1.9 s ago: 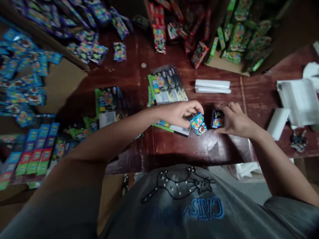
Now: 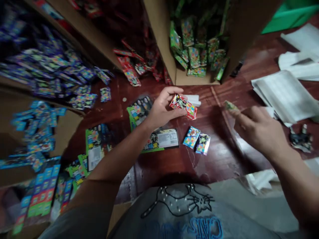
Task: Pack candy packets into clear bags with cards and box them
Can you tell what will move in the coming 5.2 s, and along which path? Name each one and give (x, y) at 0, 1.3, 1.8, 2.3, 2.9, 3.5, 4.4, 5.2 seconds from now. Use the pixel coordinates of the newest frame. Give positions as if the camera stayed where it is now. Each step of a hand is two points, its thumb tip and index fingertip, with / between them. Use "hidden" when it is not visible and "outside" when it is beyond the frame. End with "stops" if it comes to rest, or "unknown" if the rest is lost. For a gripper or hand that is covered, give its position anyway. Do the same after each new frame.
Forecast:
blue candy packet: (191, 137) (191, 137) (192, 138) (189, 154) (190, 154) hidden hidden hidden
purple candy packet: (203, 144) (203, 144) (200, 144) (200, 153) (198, 153) (194, 152) (190, 153) hidden
red candy packet: (183, 106) (219, 140) (219, 134) (219, 134) (219, 134) (219, 134) (219, 134) (198, 144)
green candy packet: (231, 107) (233, 148) (230, 142) stops
clear bag with printed card: (159, 141) hidden (163, 146) (164, 151) (171, 155) (171, 153) stops
left hand: (187, 115)/(182, 94) (214, 133)/(223, 137) (168, 157)/(174, 137) (168, 163)/(169, 140) (175, 167)/(178, 143) (176, 167)/(180, 142) (178, 166)/(182, 142) (180, 165)/(183, 141)
right hand: (232, 122)/(226, 112) (230, 163)/(231, 132) (191, 155)/(189, 132) (194, 164)/(186, 146) (193, 166)/(183, 141) (199, 167)/(190, 145) (202, 172)/(192, 138) (202, 161)/(193, 139)

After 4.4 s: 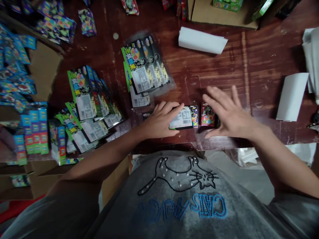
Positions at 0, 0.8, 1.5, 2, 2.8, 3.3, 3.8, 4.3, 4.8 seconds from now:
red candy packet: (208, 115) (202, 114) (206, 104) (209, 103) (196, 116) (196, 116) (191, 116) (187, 115) hidden
green candy packet: (238, 115) (238, 115) (238, 115) (238, 115) (218, 115) (206, 115) (207, 100) (198, 108) (195, 108)
clear bag with printed card: (172, 118) (171, 117) (173, 118) (174, 118) (174, 119) (176, 119) (172, 129) (167, 132) (163, 129)
left hand: (177, 129)/(186, 104) (180, 129)/(188, 104) (183, 130)/(190, 103) (183, 128)/(183, 101) (183, 131)/(186, 106) (187, 129)/(190, 100) (184, 111)/(182, 113) (181, 116)/(180, 113) (176, 112)/(177, 108)
right hand: (203, 137)/(201, 99) (205, 127)/(201, 102) (207, 122)/(209, 98) (200, 125)/(196, 119) (206, 138)/(205, 101) (208, 128)/(202, 104) (209, 118)/(199, 88) (202, 109)/(178, 104) (197, 104)/(170, 102)

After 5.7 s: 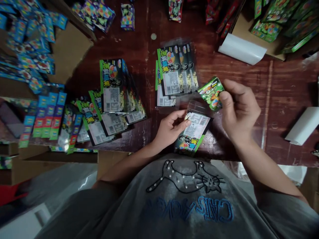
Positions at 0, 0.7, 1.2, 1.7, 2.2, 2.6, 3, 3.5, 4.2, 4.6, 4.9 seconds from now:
clear bag with printed card: (193, 131) (189, 134) (189, 134) (189, 137) (192, 130) (192, 129) (192, 129) (192, 129) (196, 134) (188, 134) (198, 146)
curled white backing paper: (242, 49) (242, 49) (242, 49) (242, 49) (241, 49) (232, 80) (222, 105) (232, 116) (298, 160) hidden hidden
left hand: (191, 122)/(190, 114) (188, 127)/(188, 114) (185, 119)/(184, 116) (190, 117)/(188, 117) (189, 114)/(191, 113) (212, 96)/(208, 51) (222, 88)/(210, 96) (223, 97)/(210, 105) (207, 118)/(210, 104) (192, 116)/(191, 111) (200, 129)/(201, 123)
right hand: (219, 102)/(218, 77) (198, 128)/(194, 117) (201, 125)/(199, 120) (198, 120)/(199, 118) (222, 81)/(227, 66) (251, 65)/(245, 72) (259, 83)/(249, 81) (231, 93)/(232, 95) (304, 154)/outside unknown

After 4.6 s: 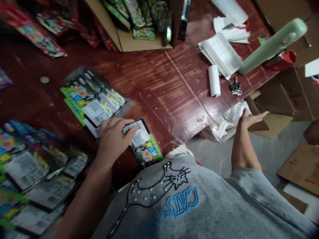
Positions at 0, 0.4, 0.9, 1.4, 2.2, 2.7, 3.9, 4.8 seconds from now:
clear bag with printed card: (143, 143) (151, 147) (139, 159) (119, 151) (131, 159) (127, 162) (127, 166) (77, 158)
left hand: (135, 126)/(134, 122) (143, 133)/(143, 127) (138, 140)/(135, 135) (104, 144)/(86, 129) (128, 152)/(112, 147) (113, 151)/(115, 149) (122, 154)/(123, 147) (52, 187)/(18, 184)

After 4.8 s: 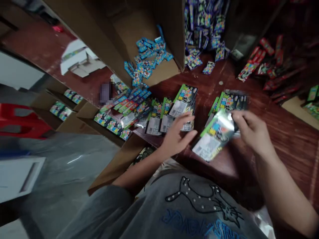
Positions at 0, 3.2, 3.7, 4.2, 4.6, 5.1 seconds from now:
clear bag with printed card: (214, 135) hidden (186, 101) stops
white printed display box: hidden outside (303, 105) (257, 170) (273, 172) (249, 168)

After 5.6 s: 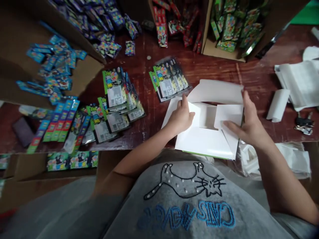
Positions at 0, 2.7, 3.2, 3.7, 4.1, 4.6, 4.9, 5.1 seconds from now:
clear bag with printed card: (115, 87) (115, 87) (122, 95) (141, 115) (148, 119) (148, 116) (150, 117) hidden
white printed display box: (207, 123) hidden (192, 88) stops
stack of filled candy bags: (120, 92) (120, 92) (130, 96) (150, 116) (157, 124) (159, 123) (158, 125) (159, 134)
filled candy bag with card: hidden hidden hidden (165, 120) (182, 130) (193, 136) (195, 131) (153, 111)
left hand: (193, 114)/(185, 94) (140, 118)/(135, 99) (136, 118)/(141, 102) (158, 140)/(153, 121) (160, 148)/(155, 128) (156, 144)/(164, 137) (158, 148)/(163, 140) (158, 148)/(163, 140)

